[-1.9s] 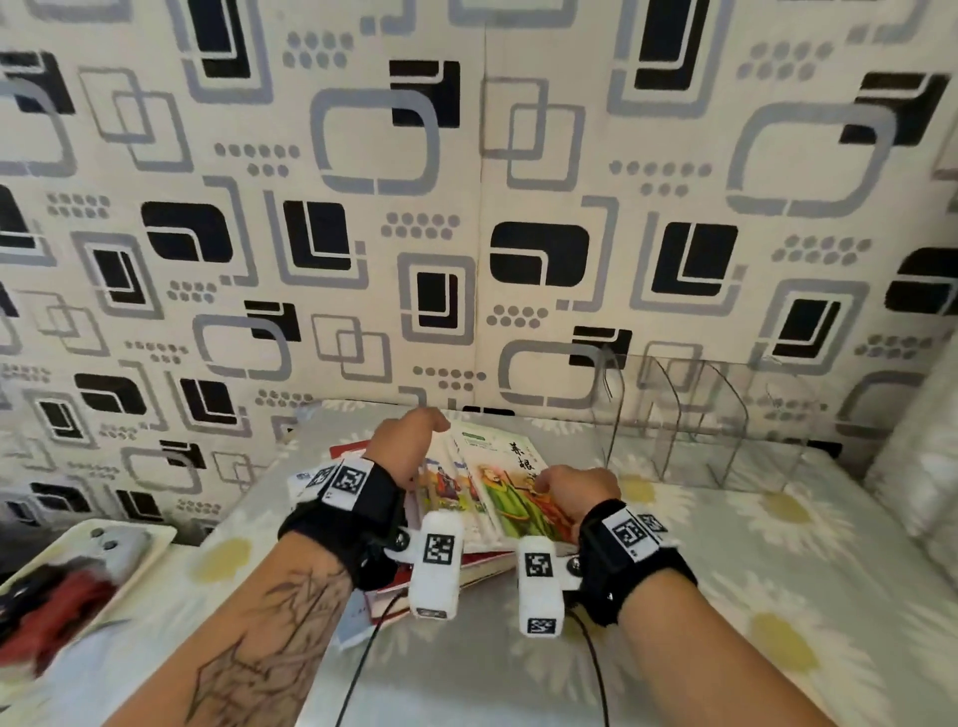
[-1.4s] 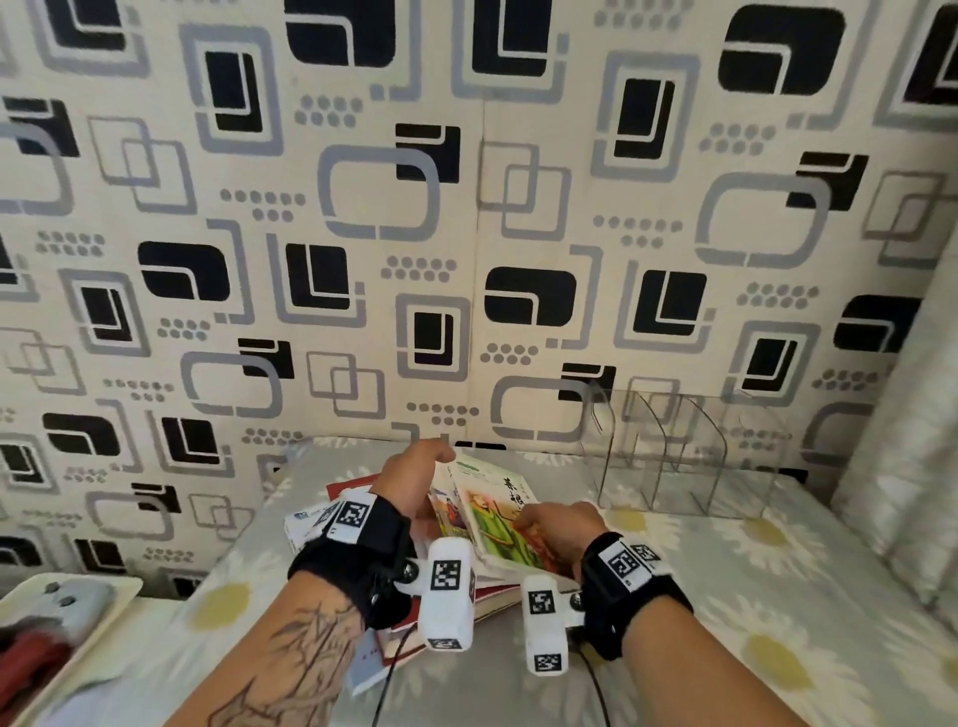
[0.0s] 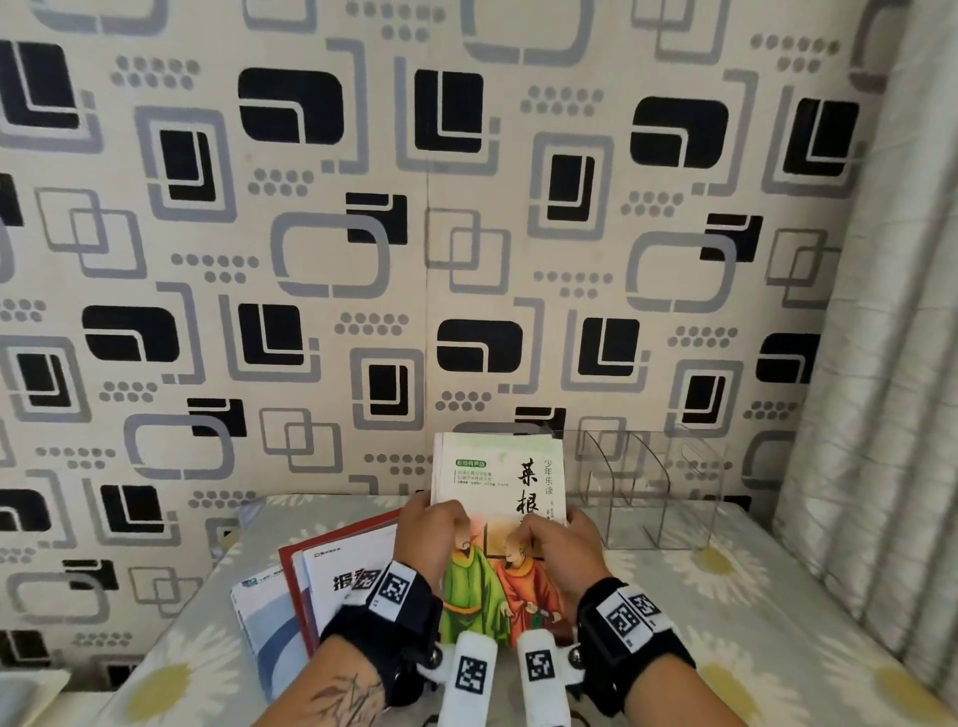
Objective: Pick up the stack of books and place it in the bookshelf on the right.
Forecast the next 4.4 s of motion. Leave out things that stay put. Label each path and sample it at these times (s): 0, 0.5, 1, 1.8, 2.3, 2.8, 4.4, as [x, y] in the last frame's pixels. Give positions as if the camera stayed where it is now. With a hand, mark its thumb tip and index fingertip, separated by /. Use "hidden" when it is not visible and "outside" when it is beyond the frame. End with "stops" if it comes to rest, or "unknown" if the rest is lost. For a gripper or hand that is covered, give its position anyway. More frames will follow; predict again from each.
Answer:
stack of books with green illustrated cover: [497, 532] [525, 515] [587, 537] [573, 535] [577, 526] [644, 545] [665, 466]
left hand: [464, 531]/[465, 514] [491, 501]/[491, 501] [555, 543]/[558, 514] [571, 540]/[551, 518] [602, 586]/[575, 512] [647, 636]/[623, 585] [562, 586]/[567, 577]
right hand: [518, 540]/[527, 513] [555, 518]/[560, 490] [622, 557]/[625, 513] [600, 552]/[643, 533] unknown

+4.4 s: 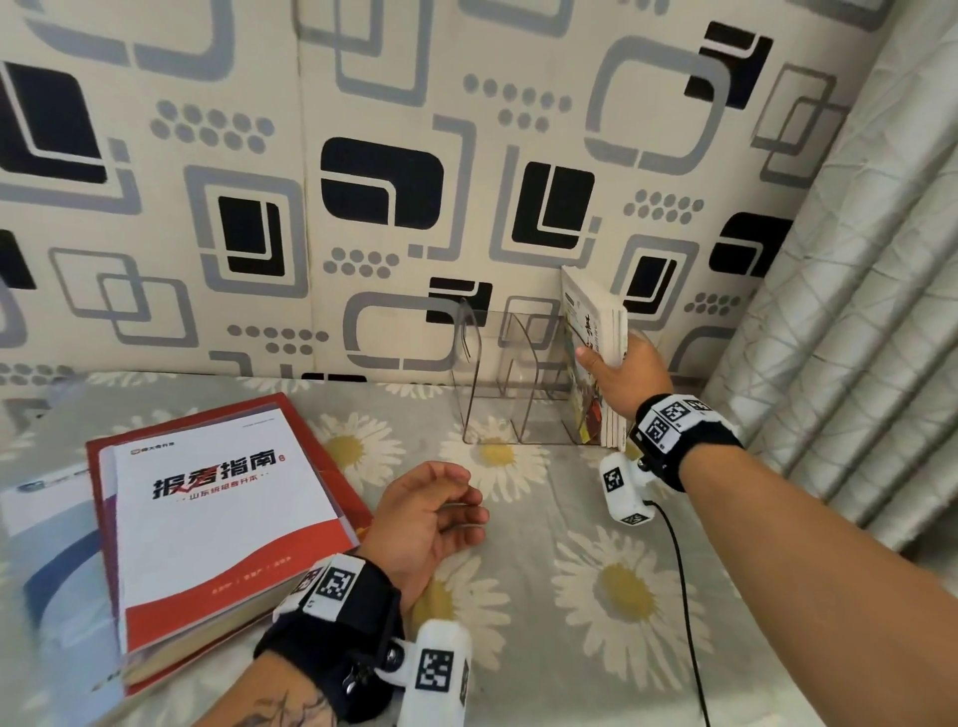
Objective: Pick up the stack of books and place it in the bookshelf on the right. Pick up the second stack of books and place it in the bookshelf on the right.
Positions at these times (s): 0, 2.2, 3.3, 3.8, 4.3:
stack of white-red and purple books: [225, 522] [217, 511] [497, 431] stops
left hand: [464, 488]/[469, 479] [179, 454]/[158, 458] [450, 396]/[445, 375] [466, 403]/[449, 381] [500, 405]/[480, 400]
right hand: [578, 345]/[596, 332] [268, 483]/[286, 473] [537, 434]/[535, 393] [521, 433]/[567, 405] [459, 454]/[515, 391]

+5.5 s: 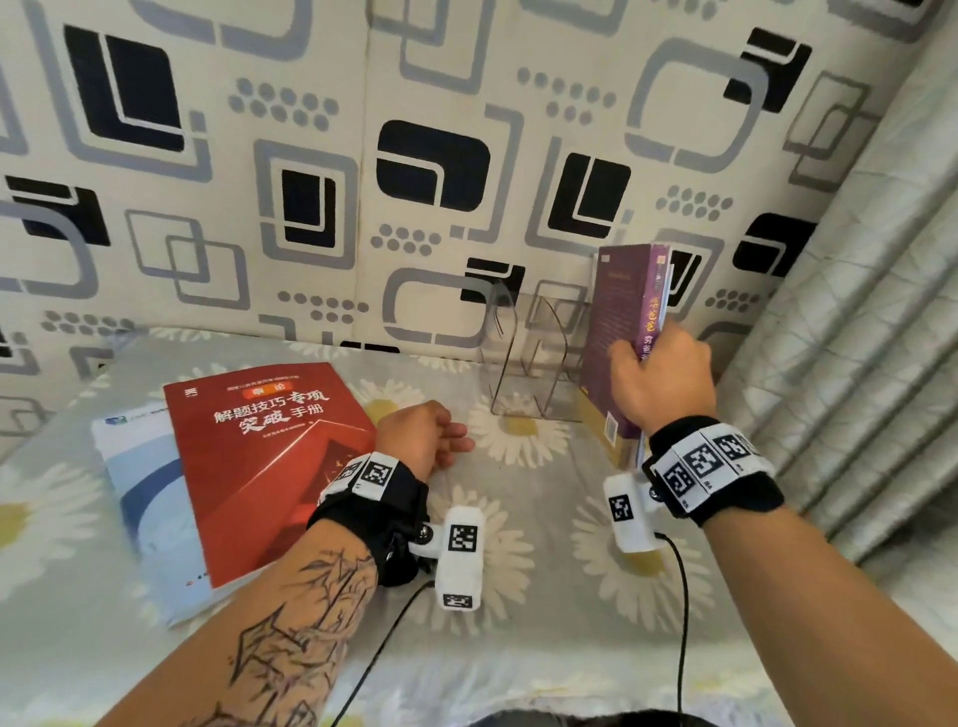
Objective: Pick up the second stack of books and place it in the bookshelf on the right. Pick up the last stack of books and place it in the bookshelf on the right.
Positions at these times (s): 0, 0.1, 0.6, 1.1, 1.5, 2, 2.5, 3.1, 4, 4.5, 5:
stack of white-red and purple books: [620, 352] [608, 353] [585, 328] [578, 325] [574, 320] [571, 333] stops
stack of red and light blue books: [262, 472] [262, 472] [262, 472] [262, 472] [262, 472] [272, 457] [290, 449] [453, 361] [484, 368] [509, 385] [550, 382]
left hand: [442, 420]/[451, 422] [440, 418]/[448, 422] [437, 418]/[444, 417] [422, 376]/[428, 375] [214, 369]/[198, 391] [200, 399]/[196, 434] [245, 416]/[243, 410] [403, 359]/[401, 313] [448, 388]/[448, 360] [487, 475]/[493, 395] [432, 398]/[454, 394]
right hand: [622, 338]/[635, 344] [604, 343]/[620, 342] [568, 328]/[585, 312] [557, 336]/[591, 333] [529, 325]/[551, 309] [349, 424]/[356, 430] [359, 443]/[364, 435] [504, 374]/[504, 351] [449, 399]/[485, 353] [444, 384]/[512, 355] [543, 368]/[554, 346]

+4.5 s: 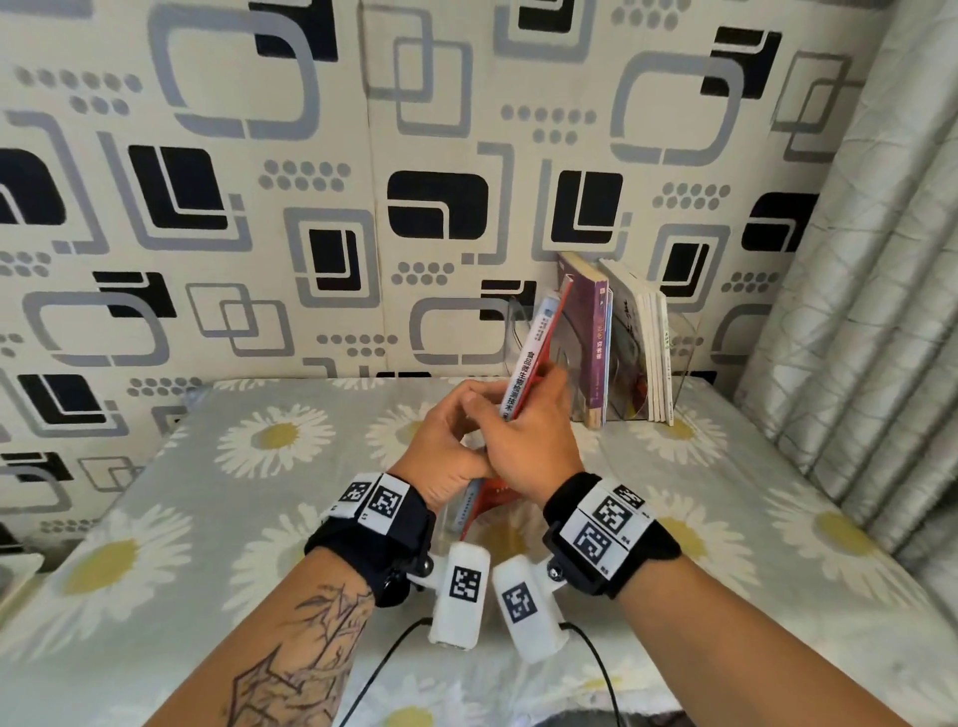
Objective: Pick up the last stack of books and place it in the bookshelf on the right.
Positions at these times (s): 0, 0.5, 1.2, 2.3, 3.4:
stack of red and light blue books: [519, 390] [553, 382] [573, 342] [525, 305] [526, 306]
left hand: [515, 476]/[513, 402] [458, 412]/[479, 406] [435, 426]/[447, 427] [555, 382]/[545, 330] [542, 403]/[536, 334]
right hand: [465, 397]/[526, 364] [555, 372]/[564, 350] [603, 345]/[611, 318] [530, 355]/[524, 329] [520, 374]/[526, 362]

